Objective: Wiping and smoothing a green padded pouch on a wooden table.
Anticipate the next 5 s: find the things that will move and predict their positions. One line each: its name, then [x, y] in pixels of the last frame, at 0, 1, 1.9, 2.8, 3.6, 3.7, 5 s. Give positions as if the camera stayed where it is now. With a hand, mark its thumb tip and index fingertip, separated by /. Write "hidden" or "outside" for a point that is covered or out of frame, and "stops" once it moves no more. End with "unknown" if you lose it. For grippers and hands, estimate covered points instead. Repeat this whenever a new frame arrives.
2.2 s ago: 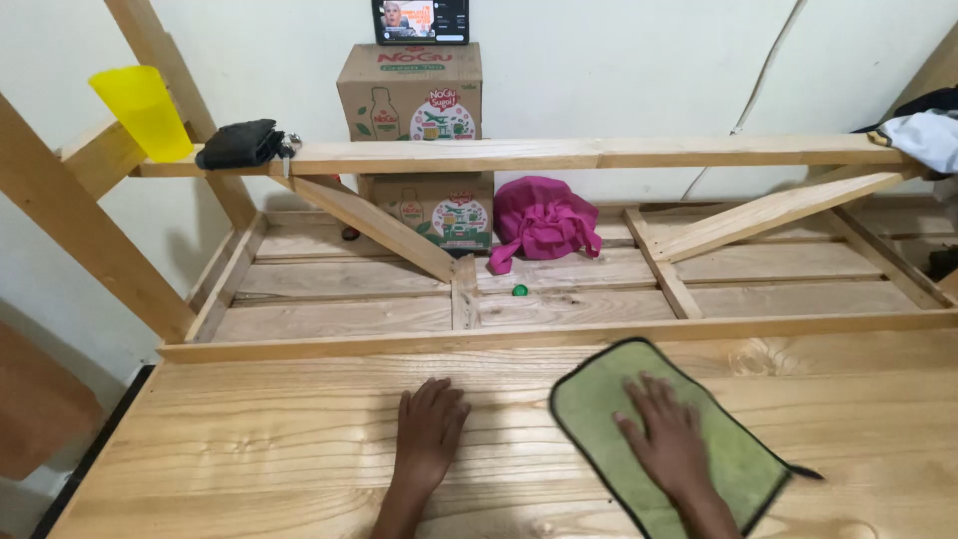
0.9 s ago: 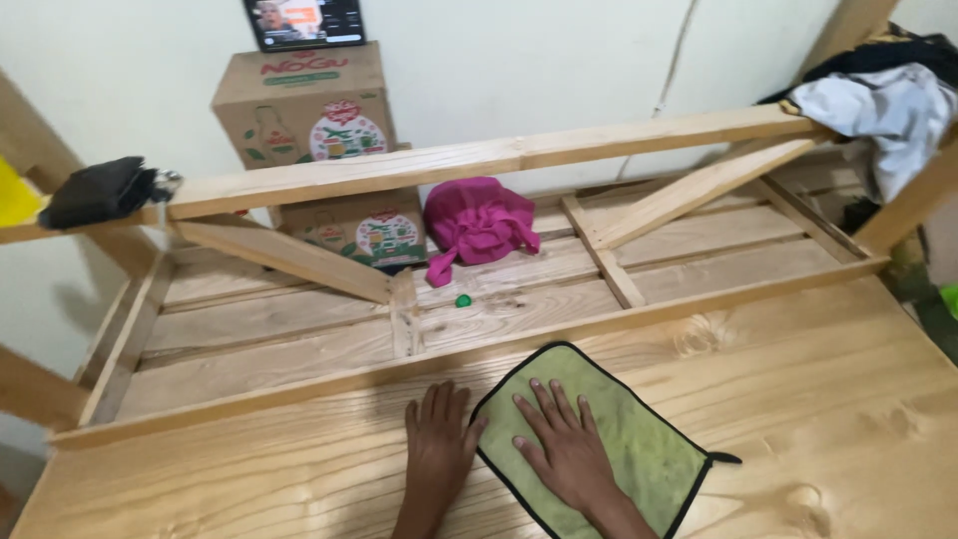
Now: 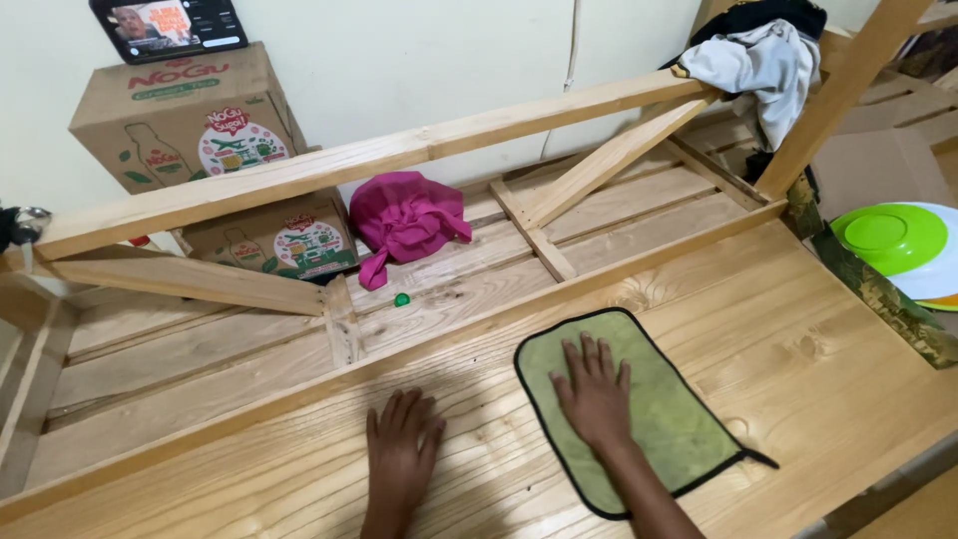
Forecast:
green cloth with black trim: [623, 412] [647, 417] [751, 348] [785, 307] [730, 348] [708, 342] [581, 378]
left hand: [440, 424]/[430, 399] [631, 382]/[625, 355] [738, 315]/[731, 285] [783, 278]/[779, 253] [718, 312]/[714, 282] [697, 307]/[692, 277] [569, 352]/[561, 322]
right hand: [555, 375]/[570, 341] [673, 396]/[674, 377] [766, 339]/[786, 314] [799, 298]/[821, 279] [741, 339]/[768, 315] [717, 335]/[741, 309] [579, 362]/[590, 327]

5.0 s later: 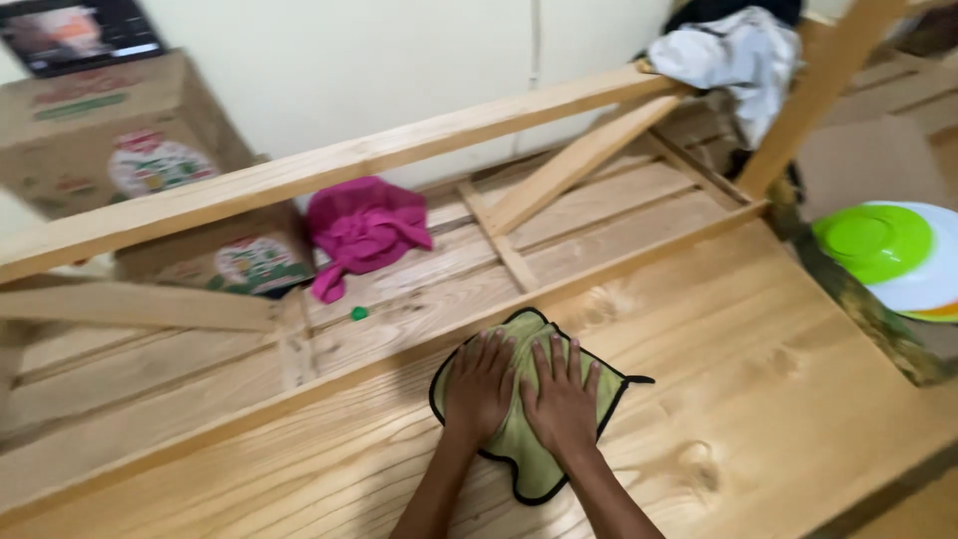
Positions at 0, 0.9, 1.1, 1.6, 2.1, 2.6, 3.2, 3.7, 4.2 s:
green cloth with black trim: [525, 398] [282, 521] outside outside outside outside [305, 519] [385, 501] [529, 432]
left hand: [512, 371]/[506, 339] [256, 501]/[230, 470] outside outside outside outside outside/[159, 523] outside/[182, 513] outside/[188, 509]
right hand: [524, 381]/[538, 342] [269, 497]/[264, 449] outside/[163, 502] outside outside outside [323, 493]/[318, 440] [325, 504]/[312, 462] [485, 430]/[477, 390]

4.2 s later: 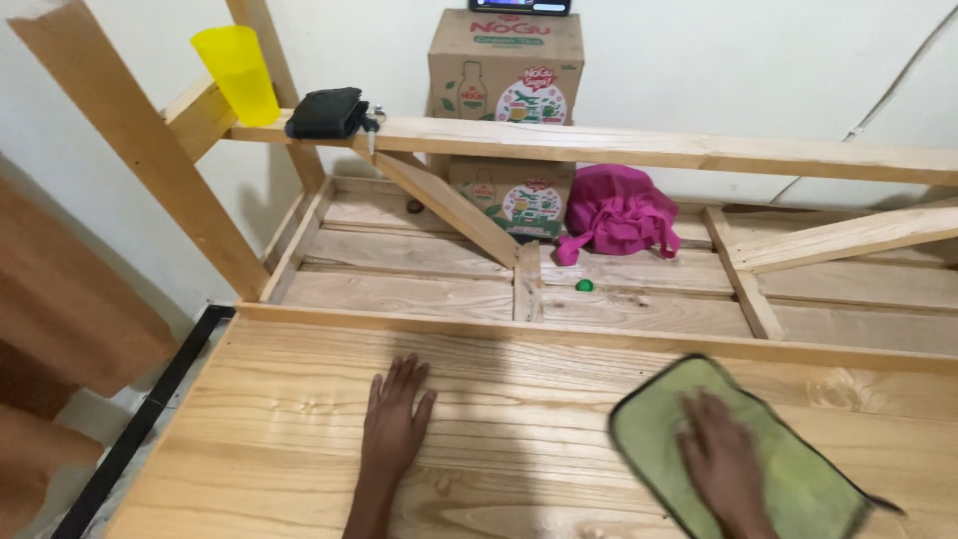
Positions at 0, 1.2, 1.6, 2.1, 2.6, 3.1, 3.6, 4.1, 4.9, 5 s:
green cloth with black trim: [733, 457] [595, 450] [698, 445] [681, 462] [582, 455] [662, 444] [720, 450] [694, 468] [682, 458] [707, 452]
left hand: [432, 392]/[424, 365] [522, 391]/[516, 369] [527, 392]/[517, 366] [521, 379]/[518, 368] stops
right hand: [681, 433]/[686, 394] [553, 453]/[547, 414] [646, 399]/[666, 371] [644, 440]/[633, 431] [538, 451]/[533, 418] [609, 425]/[615, 388] [669, 419]/[681, 390] [644, 462]/[646, 426] [637, 440]/[636, 408] [660, 420]/[667, 393]

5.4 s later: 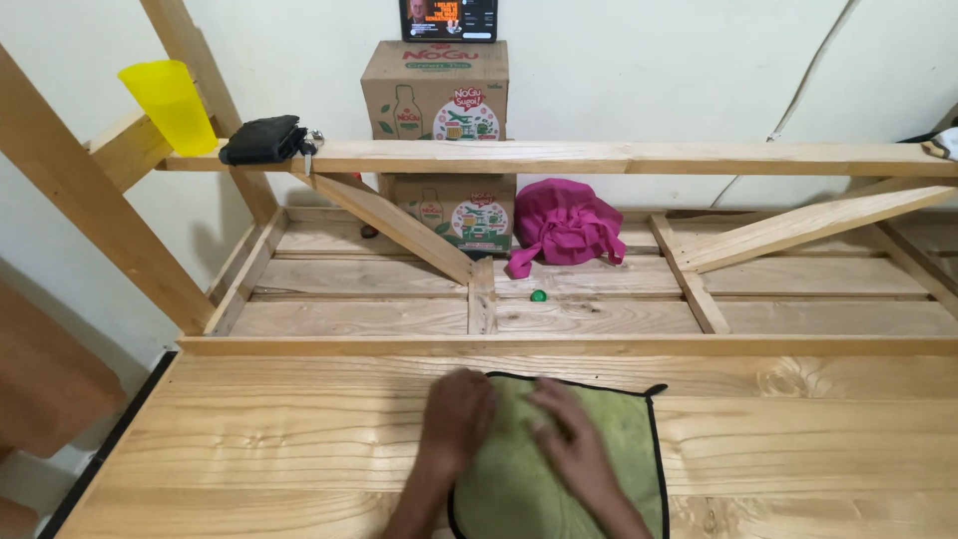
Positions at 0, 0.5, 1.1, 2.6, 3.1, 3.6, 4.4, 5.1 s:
green cloth with black trim: [558, 461] [508, 427] [552, 454] [576, 461] [669, 440] [654, 447] [681, 453] [694, 440]
left hand: [492, 405]/[492, 394] [510, 417]/[490, 379] [557, 453]/[541, 406] [584, 455]/[570, 409] [498, 402]/[493, 384] stops
right hand: [531, 430]/[528, 401] [689, 391]/[681, 384] [705, 392]/[695, 385] [615, 419]/[609, 410] [629, 412]/[659, 392] [627, 431]/[624, 412] [648, 412]/[665, 397] [646, 409]/[664, 380]

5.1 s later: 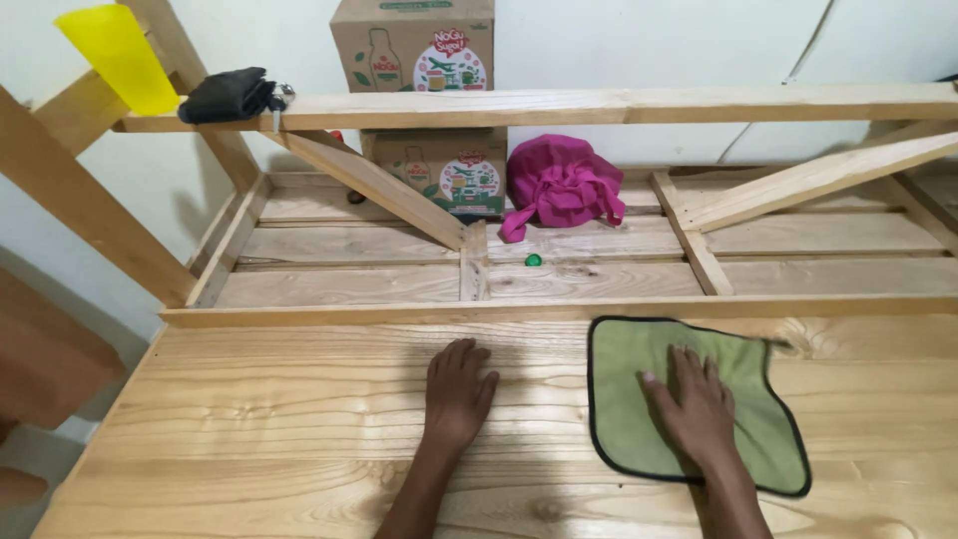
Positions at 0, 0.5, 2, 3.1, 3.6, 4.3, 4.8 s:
green cloth with black trim: [693, 404] [627, 429] [508, 406] [481, 399] [560, 439] [549, 435] [708, 398]
left hand: [493, 374]/[485, 351] [494, 374]/[484, 351] [469, 364]/[467, 354] [497, 378]/[472, 348] [507, 379]/[510, 363] [467, 361]/[461, 355] [481, 367]/[475, 358]
right hand: [644, 374]/[664, 344] [605, 406]/[601, 406] [660, 367]/[648, 362] [661, 372]/[655, 365] [572, 405]/[572, 389] [523, 459]/[516, 399] [657, 365]/[686, 338]

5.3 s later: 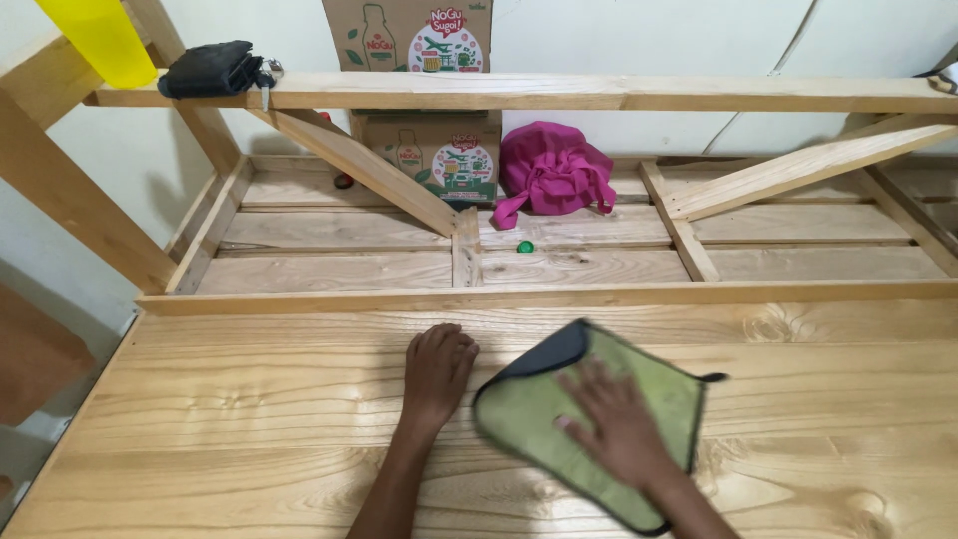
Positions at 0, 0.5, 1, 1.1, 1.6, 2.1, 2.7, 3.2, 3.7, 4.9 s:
green cloth with black trim: [594, 422] [644, 397] [639, 438] [656, 412] [555, 442] [701, 392] [544, 410] [529, 392] [494, 399] [482, 392]
left hand: [472, 349]/[468, 344] [476, 351]/[468, 343] [474, 349]/[469, 344] [473, 348]/[468, 344] [470, 347]/[466, 344] [474, 348]/[466, 345] [467, 353]/[462, 327] [526, 383]/[514, 371] [481, 360]/[462, 316] [515, 375]/[491, 331]
right hand: [560, 424]/[560, 369] [597, 377]/[619, 341] [597, 443]/[600, 391] [611, 400]/[619, 355] [526, 445]/[526, 392] [649, 366]/[670, 334] [507, 398]/[522, 348] [638, 344]/[636, 333] [606, 354]/[601, 350] [639, 347]/[632, 342]

